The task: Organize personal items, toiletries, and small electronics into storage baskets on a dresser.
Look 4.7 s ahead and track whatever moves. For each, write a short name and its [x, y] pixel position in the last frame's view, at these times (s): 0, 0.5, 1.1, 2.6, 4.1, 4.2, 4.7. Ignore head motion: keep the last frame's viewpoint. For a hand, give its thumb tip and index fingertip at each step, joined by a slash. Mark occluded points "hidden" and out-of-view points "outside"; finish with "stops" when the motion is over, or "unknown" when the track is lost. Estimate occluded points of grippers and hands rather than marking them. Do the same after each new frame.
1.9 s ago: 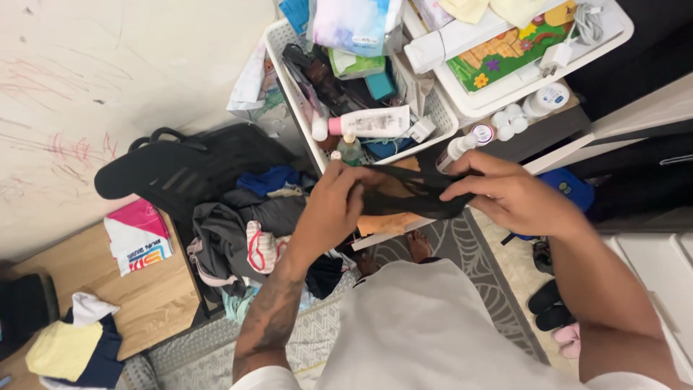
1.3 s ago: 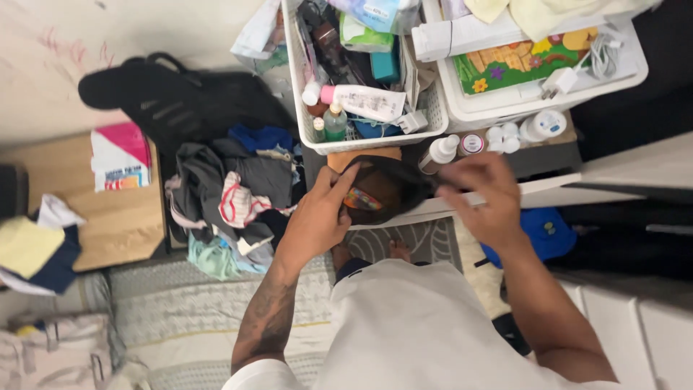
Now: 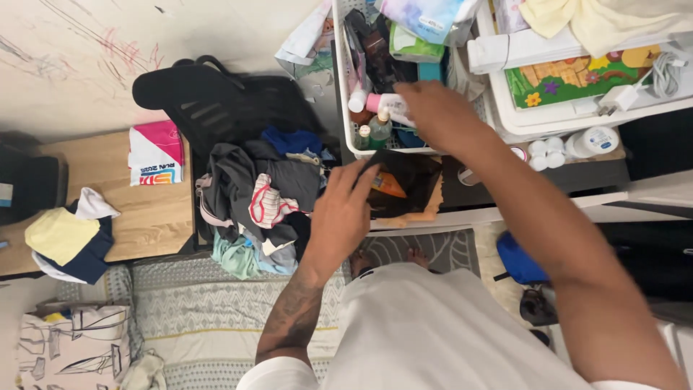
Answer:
black mesh toiletry bag: [403, 184] [399, 183] [397, 174] [401, 173] [417, 188] stops
white tube with pink cap: [394, 106] [416, 75] [384, 195] [372, 172] [397, 172] stops
left hand: [359, 202]/[375, 164] [361, 214]/[374, 162] [354, 211]/[364, 162] [355, 205]/[364, 169] [377, 196]/[387, 159] [376, 195]/[386, 159] [380, 195]/[391, 160]
right hand: [413, 112]/[405, 94] [433, 97]/[436, 84] [403, 206]/[400, 179] [382, 203]/[375, 193] [469, 229]/[463, 218] [494, 219]/[488, 209] [604, 160]/[635, 148]

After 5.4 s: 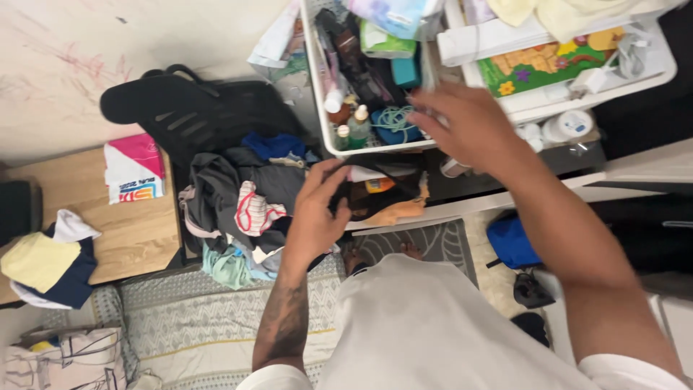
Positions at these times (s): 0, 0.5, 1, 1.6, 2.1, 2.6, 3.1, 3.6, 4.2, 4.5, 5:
black and pink flat retail package: hidden [332, 48] [388, 16] [557, 165] [617, 165] [489, 113] [455, 57] [362, 140] [359, 148] [375, 141] [375, 141]
small white bottle: [335, 96] [335, 96] [335, 96] [335, 96] [335, 96] [335, 96] [335, 96] [335, 96] [335, 96] [335, 96] [359, 40]
left hand: [343, 202]/[348, 168] [345, 203]/[353, 169] [346, 197]/[350, 162] [356, 184]/[349, 155] [359, 178]/[355, 150] [354, 187]/[355, 162] [345, 193]/[343, 168] [342, 199]/[347, 176] [344, 198]/[349, 174] [341, 199]/[345, 174] [342, 197]/[343, 165]
right hand: [415, 117]/[420, 98] [340, 60]/[339, 40] [439, 44]/[444, 13] [508, 187]/[541, 173] [585, 180]/[618, 176] [518, 128]/[512, 105] [457, 98]/[471, 50] [401, 134]/[391, 130] [385, 150]/[379, 145] [371, 90]/[364, 82] [378, 47]/[375, 17]

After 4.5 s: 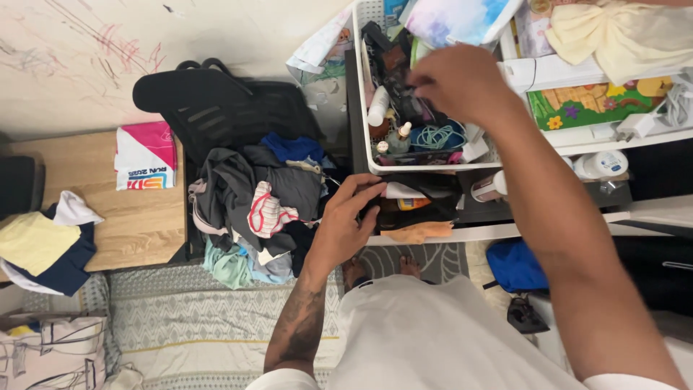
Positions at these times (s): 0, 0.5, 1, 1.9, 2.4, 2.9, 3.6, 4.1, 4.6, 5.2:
black mesh toiletry bag: [418, 200] [416, 197] [413, 184] [415, 205] [415, 201] [415, 187] [410, 195] [412, 196] [416, 201] [403, 197]
small white bottle: [378, 106] [417, 55] [394, 195] [392, 213] [392, 213] [392, 213] [392, 213] [392, 213] [392, 213] hidden
slim pale pink tube: hidden [371, 77] [371, 77] [365, 78] [365, 83] [410, 215] [390, 194] hidden hidden hidden
small black mesh pouch of cosmetics: [398, 76] [398, 76] [398, 76] [398, 76] [398, 76] [398, 76] [398, 76] [397, 79] [412, 65] [534, 99]
left hand: [376, 209]/[383, 185] [375, 207]/[381, 176] [373, 209]/[385, 173] [369, 222]/[382, 185] [371, 215]/[381, 185] [372, 209]/[380, 170] [365, 206]/[373, 170] [372, 207]/[382, 171] [385, 218]/[394, 188] [364, 209]/[374, 191]
right hand: [413, 104]/[406, 95] [432, 64]/[432, 34] [418, 211]/[411, 194] [387, 91]/[378, 90] [377, 80]/[376, 77] [429, 218]/[416, 199] [459, 127]/[469, 119] [421, 105]/[422, 86] [436, 42]/[429, 34] [601, 85]/[602, 77]

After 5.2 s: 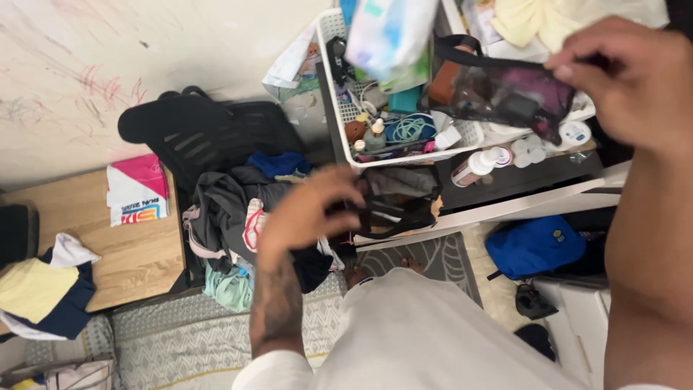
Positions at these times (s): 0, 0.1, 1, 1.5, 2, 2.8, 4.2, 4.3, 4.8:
small black mesh pouch of cosmetics: [500, 93] [512, 108] [591, 223] [596, 225] [501, 223] [453, 193] [492, 196] [503, 205] [521, 205]
blue and white pastel plastic pack: [390, 38] [390, 38] [634, 37] [670, 53] [632, 45] stops
green and white tissue pack: [405, 73] [405, 73] [405, 73] [405, 73] [405, 73] [405, 73] [400, 75] [402, 73] [382, 44]
left hand: [356, 217]/[362, 199] [355, 136]/[344, 102] [606, 62]/outside [660, 111]/[671, 39] [465, 216]/[482, 199] [425, 214]/[429, 201] [409, 87]/[390, 38] [410, 82]/[387, 36] [392, 46]/[356, 19]
right hand: [561, 72]/[560, 65] [579, 96]/[578, 94] [633, 224]/[642, 221] [642, 217]/[647, 215] [541, 189]/[545, 201] [478, 217]/[475, 185] [519, 201]/[536, 187] [524, 211]/[540, 195] [548, 217]/[565, 204]

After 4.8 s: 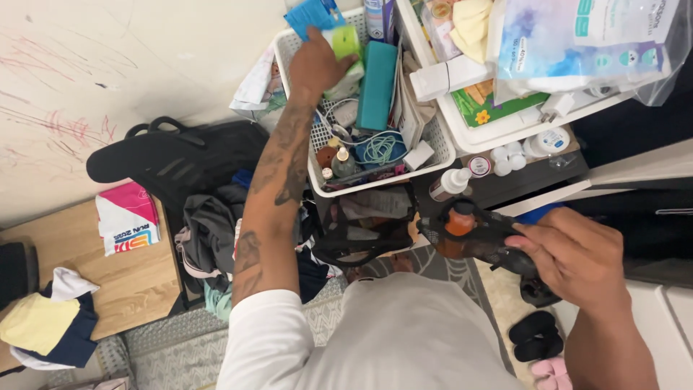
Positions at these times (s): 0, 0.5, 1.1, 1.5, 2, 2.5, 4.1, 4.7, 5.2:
small black mesh pouch of cosmetics: [474, 234] [471, 244] [478, 251] [465, 255] [478, 179] [446, 109] [482, 75] [490, 116] [368, 102]
green and white tissue pack: [344, 56] [341, 83] [343, 72] [346, 77] [312, 63] [349, 111] [500, 30] [502, 60] [341, 47]
crumpled green plastic pack: [343, 61] [348, 61] [346, 52] [343, 44] [340, 32] [390, 67] hidden [574, 31] [406, 40]
black wristwatch: hidden hidden hidden hidden hidden hidden hidden [321, 43] [294, 133]
left hand: [353, 59]/[313, 35] [353, 91]/[332, 47] [359, 71]/[343, 30] [366, 75]/[352, 41] [328, 54]/[301, 17] [353, 149]/[336, 64] [338, 26]/[335, 21] [300, 46]/[299, 29] [321, 126]/[317, 109]
right hand: [508, 240]/[522, 227] [501, 253]/[512, 239] [509, 258]/[519, 244] [497, 261]/[508, 249] [519, 182]/[528, 191] [477, 61]/[478, 58] [521, 14]/outside [516, 57]/[551, 11] [361, 41]/[366, 24]

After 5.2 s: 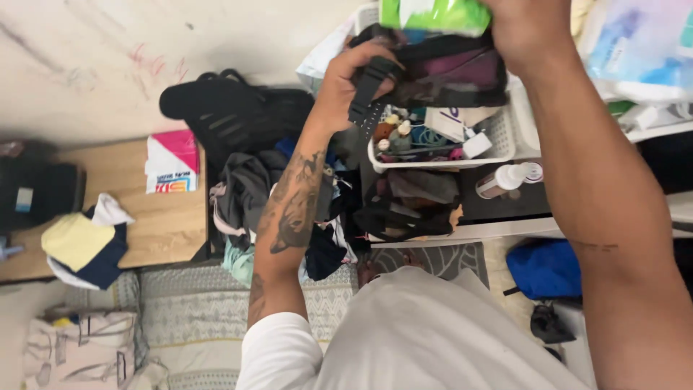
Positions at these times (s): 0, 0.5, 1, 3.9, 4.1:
small black mesh pouch of cosmetics: [446, 71] [294, 138] [254, 152] [284, 116] [298, 120]
green and white tissue pack: [433, 14] [387, 43] [385, 60] [371, 36] [371, 36]
crumpled green plastic pack: [495, 23] [400, 19] [385, 43] hidden hidden
black wristwatch: [370, 85] [213, 147] [172, 169] [221, 93] [237, 90]
blue Bioflu medicine box: [415, 15] [415, 15] [415, 15] outside [422, 2]
left hand: [394, 86]/[395, 68] [229, 131]/[230, 116] [185, 155]/[189, 140] [227, 85]/[240, 78] [240, 81]/[255, 73]
right hand: [458, 9]/outside [386, 51]/[404, 45] [377, 64]/[391, 63] outside outside

